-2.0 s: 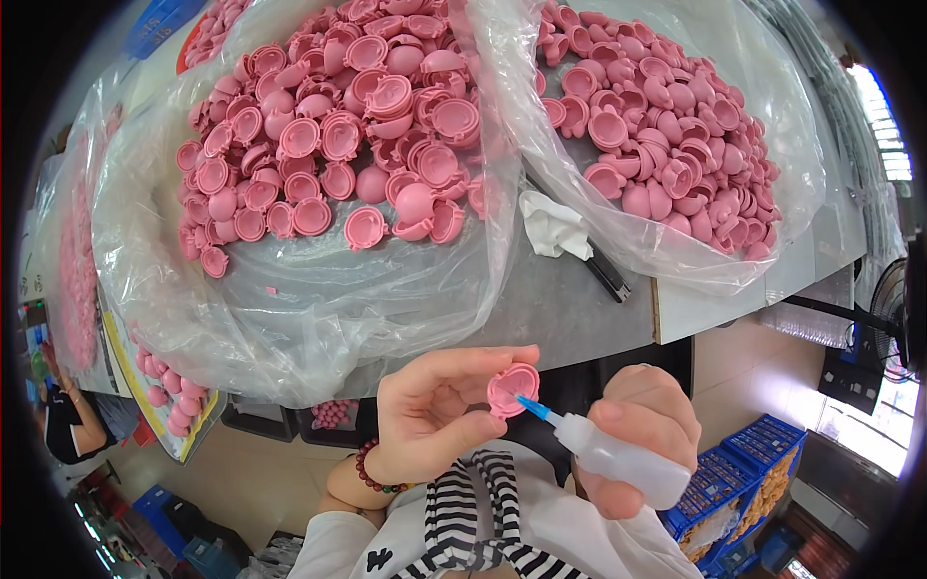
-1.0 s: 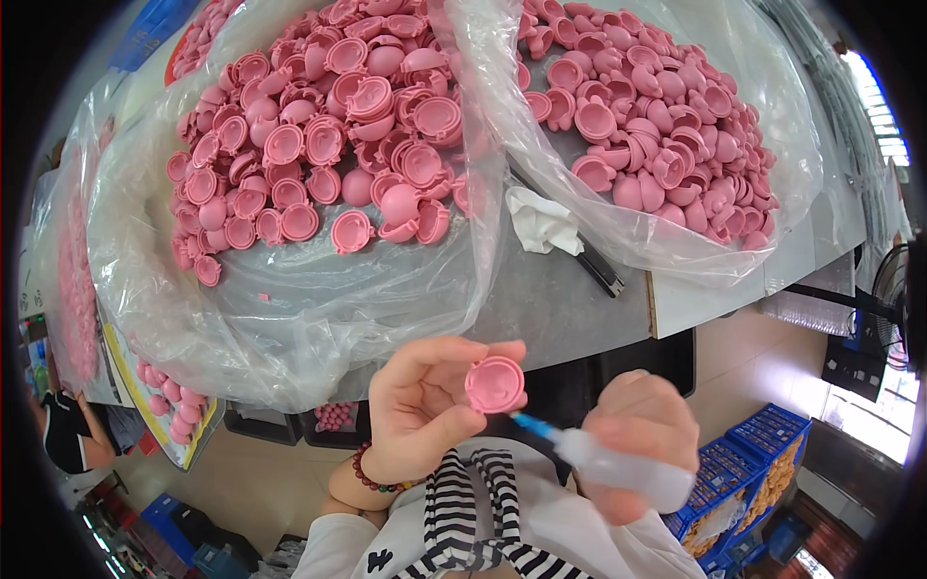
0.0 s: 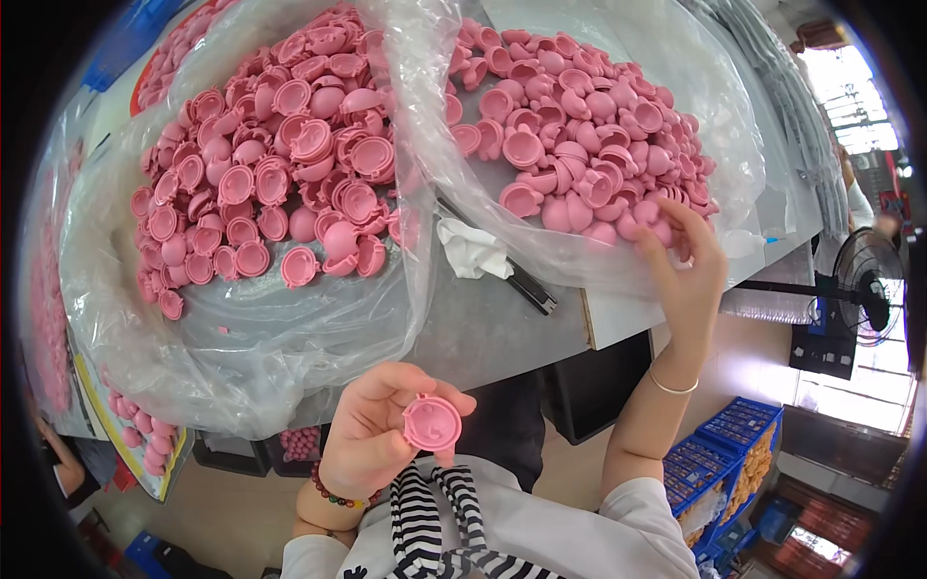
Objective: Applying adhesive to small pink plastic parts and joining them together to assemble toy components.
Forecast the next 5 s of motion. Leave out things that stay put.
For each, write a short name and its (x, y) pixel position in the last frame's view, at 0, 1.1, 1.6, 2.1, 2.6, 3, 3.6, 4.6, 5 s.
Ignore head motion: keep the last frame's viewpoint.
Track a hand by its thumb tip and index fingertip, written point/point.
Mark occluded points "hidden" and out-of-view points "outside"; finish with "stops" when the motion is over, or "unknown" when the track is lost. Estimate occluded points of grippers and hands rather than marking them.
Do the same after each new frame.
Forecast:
glue bottle with blue nozzle: (740, 243) (740, 243) (740, 243) (740, 243) (740, 243) (766, 270) (602, 363) (508, 416) (524, 482)
pink rimmed half shell: (432, 423) (413, 399) (447, 397) (443, 417) (397, 424) (344, 464) hidden hidden hidden
pink domed half shell: (660, 232) (504, 323) (459, 389) (451, 414) (398, 420) (345, 462) hidden hidden hidden
pink rimmed half shell: (171, 304) (171, 304) (171, 304) (171, 304) (171, 304) (171, 304) (171, 304) (427, 417) (433, 409)
left hand: (393, 448)/(426, 377) (410, 433)/(392, 366) (445, 416)/(436, 370) (461, 458)/(446, 378) (337, 425)/(427, 400) (338, 511)/(368, 434) (199, 322)/(185, 308) (430, 455)/(427, 380) (434, 446)/(411, 369)
right hand: (640, 235)/(665, 199) (534, 334)/(524, 299) (469, 393)/(455, 359) (494, 421)/(503, 408) (744, 252)/(764, 252) (766, 260)/(758, 260) (666, 352)/(661, 289) (565, 436)/(561, 349) (528, 554)/(523, 441)

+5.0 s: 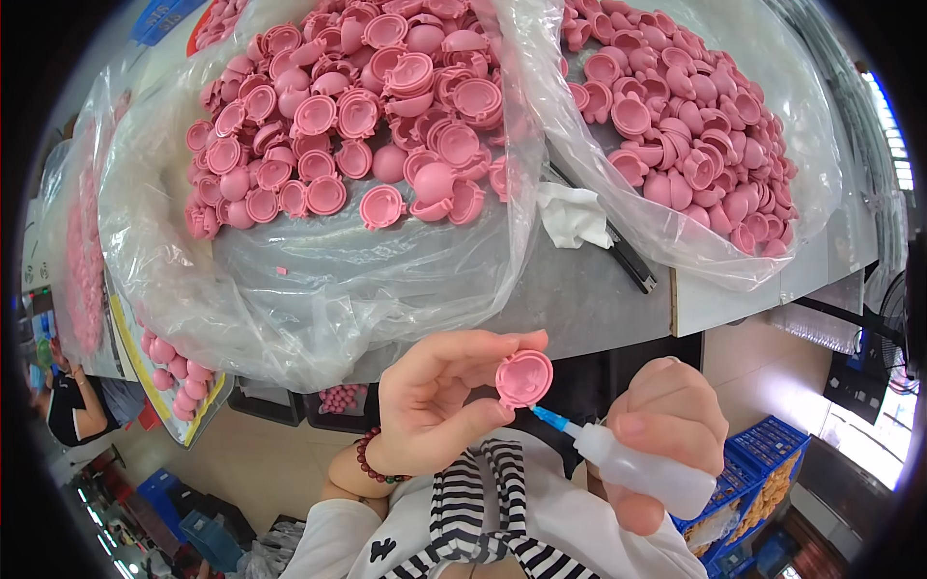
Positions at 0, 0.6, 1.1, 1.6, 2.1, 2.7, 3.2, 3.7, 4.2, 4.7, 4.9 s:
glue bottle with blue nozzle: (643, 469) (637, 454) (646, 452) (839, 288) (814, 251) stops
pink rimmed half shell: (524, 378) (526, 383) (507, 369) (517, 393) (520, 390) (495, 371) (533, 386) (533, 384) (528, 391) (464, 396) (468, 411)
pink domed half shell: hidden hidden hidden hidden (749, 229) (583, 315) (554, 378) (547, 380) (542, 390) (477, 389) (478, 404)
left hand: (515, 420)/(500, 332) (508, 418)/(511, 343) (497, 405)/(485, 344) (483, 411)/(517, 333) (505, 431)/(497, 363) (493, 417)/(485, 344) (527, 403)/(534, 354) (541, 435)/(543, 347) (538, 434)/(542, 364) (410, 391)/(504, 362) (463, 445)/(503, 381)
right hand: (606, 548)/(624, 423) (613, 551)/(617, 403) (602, 508)/(624, 397) (831, 285)/(848, 288) (743, 242)/(761, 225) (599, 339)/(599, 291) (553, 398)/(565, 348) (548, 412)/(573, 382) (551, 408)/(561, 405) (818, 276)/(836, 288) (809, 251)/(814, 250)

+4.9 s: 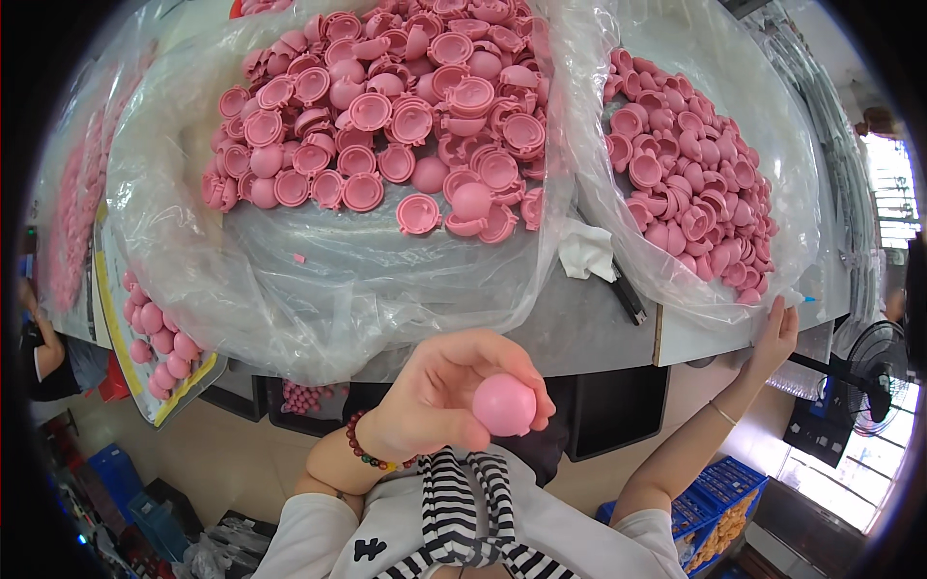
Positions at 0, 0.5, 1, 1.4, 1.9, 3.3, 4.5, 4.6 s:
glue bottle with blue nozzle: (784, 297) (766, 330) (698, 333) (700, 330) (700, 330) (726, 351) (665, 427) (665, 438)
crumpled white tissue: (587, 250) (587, 250) (587, 250) (576, 252) (501, 421) (576, 266) stops
pink rimmed half shell: (504, 405) (483, 391) (482, 410) (493, 394) (508, 408) hidden hidden hidden
pink domed half shell: (504, 402) (484, 390) (482, 407) (493, 391) (510, 406) hidden hidden hidden
pink rimmed half shell: (362, 193) (362, 193) (362, 193) (362, 193) (362, 193) (362, 193) (545, 388) (546, 388)
left hand: (493, 437)/(523, 384) (480, 441)/(495, 359) (482, 461)/(495, 380) (502, 434)/(497, 358) (514, 432)/(519, 376) (393, 267)/(391, 210) (515, 424)/(544, 352) (515, 423)/(543, 352)
right hand: (778, 299)/(783, 298) (761, 335)/(766, 320) (695, 339)/(727, 332) (573, 299)/(563, 266) (522, 435)/(515, 428) (729, 338)/(729, 323) (649, 480)/(665, 389) (643, 501)/(657, 404)

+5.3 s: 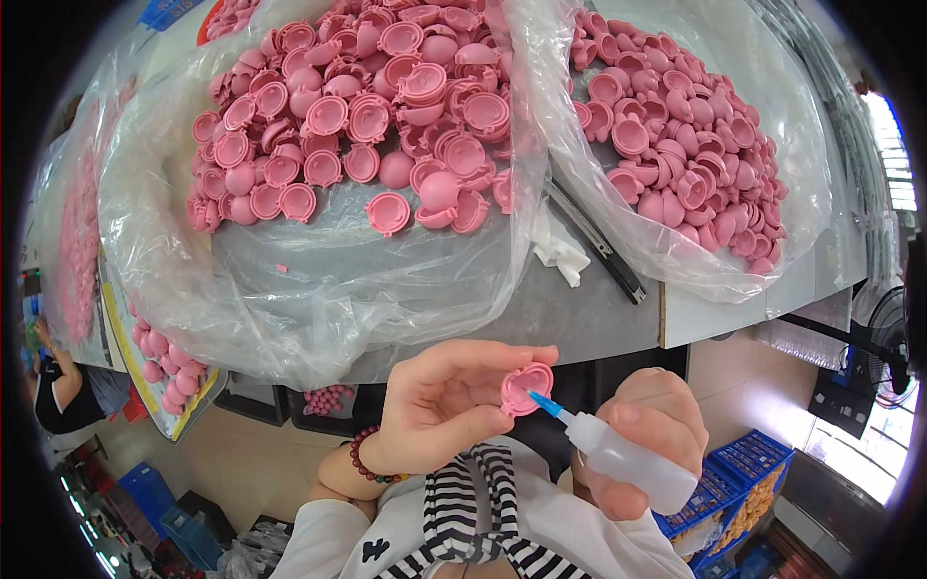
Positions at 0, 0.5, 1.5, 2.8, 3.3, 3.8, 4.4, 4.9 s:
glue bottle with blue nozzle: (629, 460) (635, 460) (797, 274) stops
pink rimmed half shell: (527, 386) (513, 374) (527, 398) (502, 413) (509, 410) (503, 421) (480, 398) (493, 385)
pink domed half shell: hidden hidden hidden hidden hidden (673, 52) (586, 318) (573, 328)
left hand: (503, 419)/(524, 352) (496, 411)/(502, 341) (505, 430)/(512, 368) (484, 441)/(485, 380) (488, 440)/(493, 379) (480, 449)/(480, 382) (466, 437)/(459, 364) (481, 424)/(479, 351)
right hand: (607, 536)/(619, 411) (601, 524)/(620, 411) (646, 77)/(657, 27) (611, 124)/(614, 104) (688, 84)/(671, 50) (684, 92)/(678, 92) (601, 316)/(615, 326) (600, 335)/(582, 313)

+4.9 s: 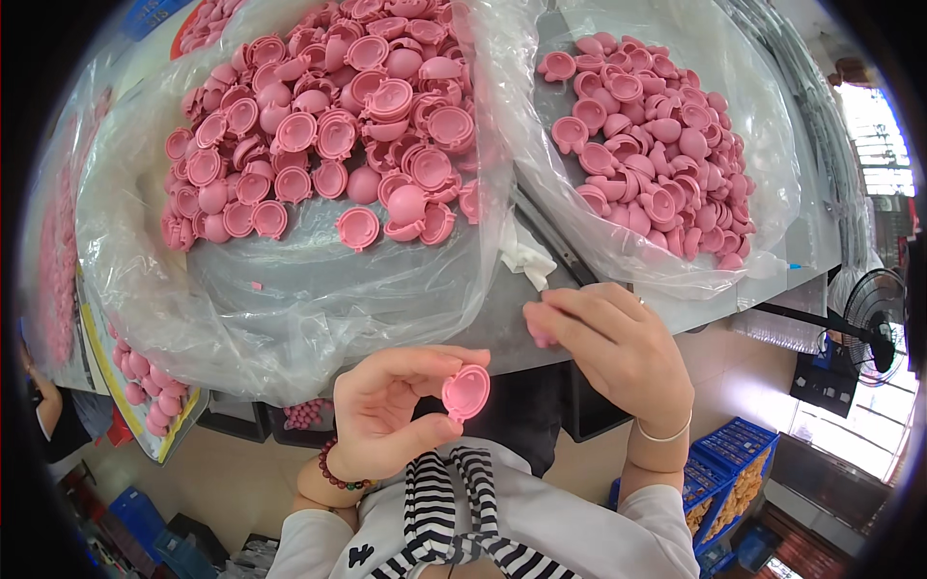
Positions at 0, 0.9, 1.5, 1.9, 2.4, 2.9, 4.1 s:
glue bottle with blue nozzle: (766, 265) (766, 265) (766, 265) (771, 261) (594, 348) (598, 414) (557, 281)
crumpled white tissue: (526, 255) (526, 255) (526, 255) (526, 255) (526, 255) (503, 354) (523, 255)
pink rimmed half shell: (466, 392) (486, 391) (473, 416) (465, 419) (476, 408) (460, 398) hidden
pink domed half shell: (543, 331) (495, 395) (479, 418) (464, 415) (477, 407) (461, 400) hidden
left hand: (458, 430)/(451, 360) (512, 431)/(502, 359) (481, 474)/(498, 387) (434, 462)/(493, 391) (491, 457)/(488, 384) (484, 432)/(459, 370) (129, 347)/(113, 334)
right hand: (570, 337)/(550, 317) (516, 400)/(525, 384) (772, 309)/(793, 310) (761, 258)/(767, 259) (598, 363)/(586, 313) (617, 436)/(574, 381) (574, 283)/(553, 253)

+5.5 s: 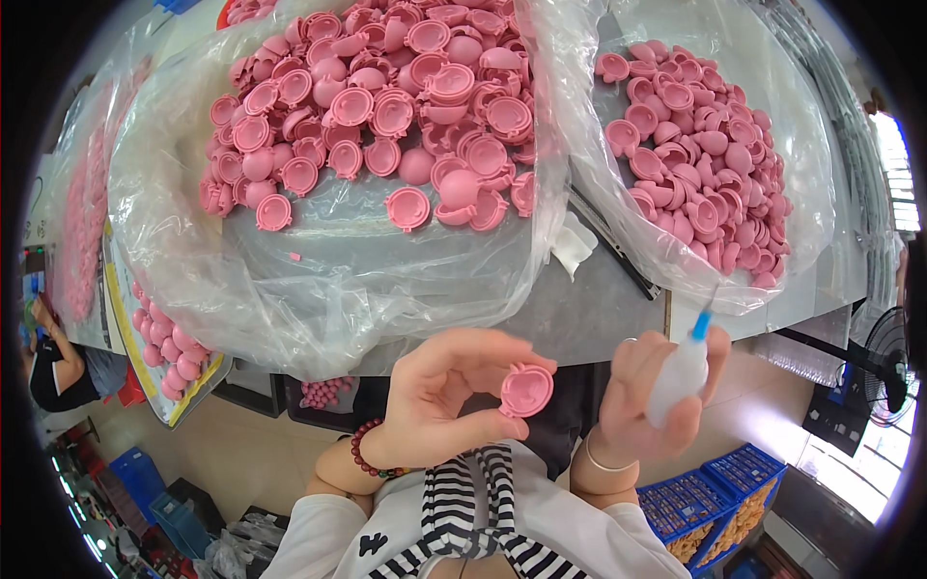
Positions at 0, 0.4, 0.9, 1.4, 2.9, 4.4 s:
glue bottle with blue nozzle: (679, 376) (644, 459) (648, 450) (649, 429) (799, 291) (799, 291)
pink rimmed half shell: (526, 389) (529, 371) (534, 379) (520, 374) (542, 393) (559, 386)
pink domed half shell: hidden hidden hidden hidden (730, 258) (575, 379)
left hand: (516, 431)/(529, 347) (510, 409)/(517, 336) (510, 413)/(526, 345) (502, 409)/(510, 345) (511, 438)/(517, 359) (546, 405)/(559, 364)
right hand: (693, 417)/(682, 333) (619, 538)/(627, 420) (625, 532)/(630, 405) (642, 516)/(637, 381) (735, 260)/(742, 245) (558, 402)/(584, 358)

